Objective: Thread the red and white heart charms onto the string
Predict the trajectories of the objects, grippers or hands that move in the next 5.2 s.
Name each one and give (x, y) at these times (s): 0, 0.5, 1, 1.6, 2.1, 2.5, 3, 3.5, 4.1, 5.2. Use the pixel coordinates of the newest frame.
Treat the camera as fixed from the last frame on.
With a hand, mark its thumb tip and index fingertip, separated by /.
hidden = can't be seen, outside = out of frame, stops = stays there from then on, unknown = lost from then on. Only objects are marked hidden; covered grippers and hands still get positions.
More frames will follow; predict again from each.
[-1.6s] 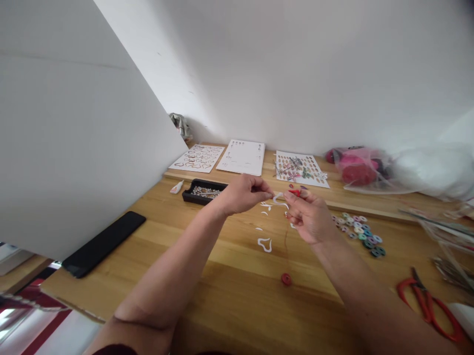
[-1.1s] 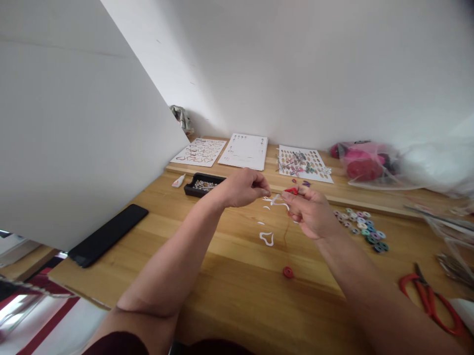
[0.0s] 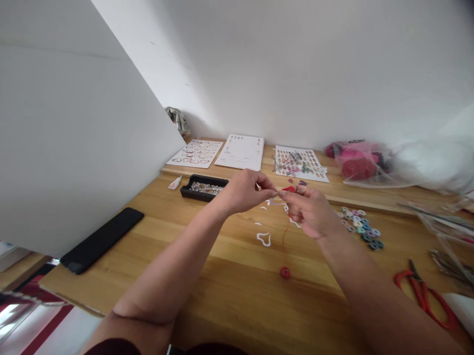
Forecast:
red and white heart charms on wire: (286, 191) (283, 189) (300, 179) (298, 181) (295, 183) (295, 183) (294, 183) (295, 182) (306, 179) (305, 177)
left hand: (275, 192)/(274, 197) (276, 191)/(270, 197) (282, 181)/(279, 194) (279, 185)/(282, 183) (289, 183)/(281, 188) (288, 182)/(279, 189) (288, 182)/(281, 187) (288, 182)/(282, 184) (290, 190)/(298, 187) (289, 185)/(296, 184)
right hand: (277, 190)/(287, 196) (278, 192)/(284, 195) (293, 178)/(305, 189) (292, 179)/(300, 188) (287, 182)/(294, 190) (288, 183)/(295, 192) (287, 183)/(294, 189) (288, 181)/(294, 188) (299, 183)/(305, 183) (299, 183)/(303, 187)

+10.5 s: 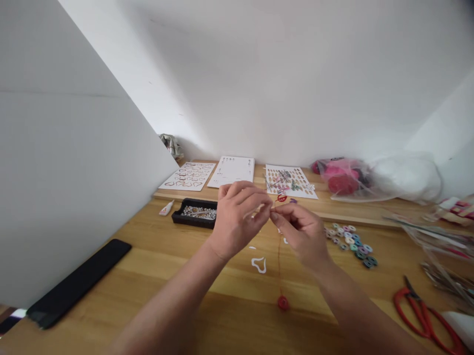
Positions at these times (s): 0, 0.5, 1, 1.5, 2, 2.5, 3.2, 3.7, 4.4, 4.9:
red and white heart charms on wire: (280, 199) (273, 219) (283, 230) (267, 199) (263, 226) (255, 226) (260, 246) (247, 222) (254, 232) (249, 227)
left hand: (267, 203)/(270, 204) (268, 216)/(266, 218) (277, 225)/(273, 224) (260, 195)/(254, 199) (261, 220)/(257, 222) (249, 223)/(245, 225) (256, 240)/(252, 240) (243, 220)/(239, 222) (250, 230)/(246, 232) (246, 226)/(242, 228)
right hand: (271, 214)/(272, 217) (279, 219)/(281, 226) (276, 216)/(280, 220) (262, 220)/(268, 226) (267, 224)/(269, 233) (250, 232)/(256, 232) (258, 227)/(263, 232) (243, 242)/(250, 247) (252, 237)/(257, 235) (249, 237)/(253, 245)

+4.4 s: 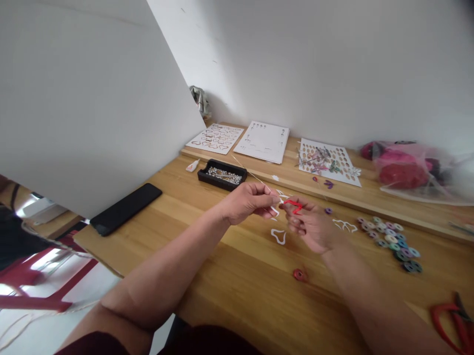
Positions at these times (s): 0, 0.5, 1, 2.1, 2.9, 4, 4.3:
red and white heart charms on wire: (287, 204) (279, 198) (290, 214) (290, 215) (280, 207) (282, 209) (292, 214)
left hand: (283, 200)/(276, 202) (275, 197)/(271, 198) (286, 209)/(280, 209) (287, 210)/(281, 211) (279, 202)/(274, 204) (281, 204)/(275, 206) (288, 210)/(281, 210)
right hand: (283, 209)/(287, 208) (280, 208)/(282, 217) (287, 202)/(290, 206) (291, 201)/(293, 206) (286, 206)/(289, 216) (286, 205)/(289, 212) (287, 205)/(291, 207)

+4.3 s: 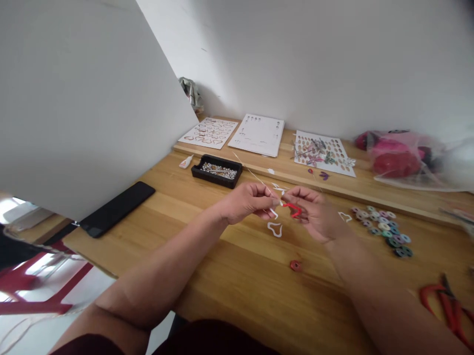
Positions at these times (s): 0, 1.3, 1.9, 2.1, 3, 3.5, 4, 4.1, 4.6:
red and white heart charms on wire: (287, 207) (280, 192) (281, 206) (283, 204) (282, 206) (277, 188) (286, 210) (287, 207) (274, 190)
left hand: (283, 203)/(277, 203) (277, 190)/(270, 192) (277, 200)/(271, 202) (281, 200)/(274, 202) (279, 202)/(273, 203) (273, 185)/(267, 189) (283, 205)/(277, 205) (285, 202)/(277, 204) (271, 189)/(266, 191)
right hand: (283, 198)/(287, 200) (275, 202)/(279, 204) (283, 195)/(286, 202) (282, 196)/(285, 198) (283, 196)/(286, 201) (271, 205)/(275, 209) (288, 192)/(291, 198) (284, 195)/(288, 198) (271, 203)/(275, 209)

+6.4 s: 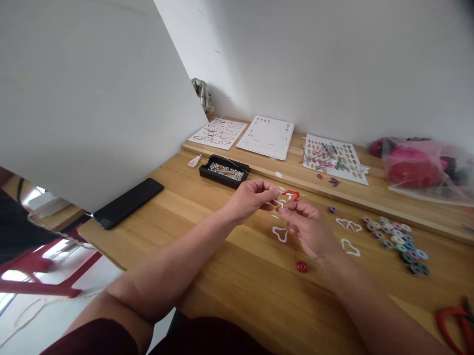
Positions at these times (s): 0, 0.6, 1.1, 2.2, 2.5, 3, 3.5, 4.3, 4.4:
red and white heart charms on wire: (287, 195) (291, 211) (295, 205) (298, 205) (296, 206) (299, 201) (291, 213) (294, 219) (293, 217)
left hand: (283, 192)/(277, 194) (289, 207)/(281, 207) (292, 202)/(283, 204) (293, 204)/(284, 205) (291, 204)/(283, 206) (293, 198)/(288, 199) (286, 208)/(280, 209) (288, 218)/(278, 217) (286, 217)/(277, 215)
right hand: (279, 208)/(282, 211) (294, 202)/(294, 206) (289, 205)/(292, 205) (281, 224)/(283, 231) (284, 232)/(284, 236) (291, 210)/(308, 192) (280, 211)/(291, 209) (287, 226)/(289, 223) (283, 225)/(286, 221)

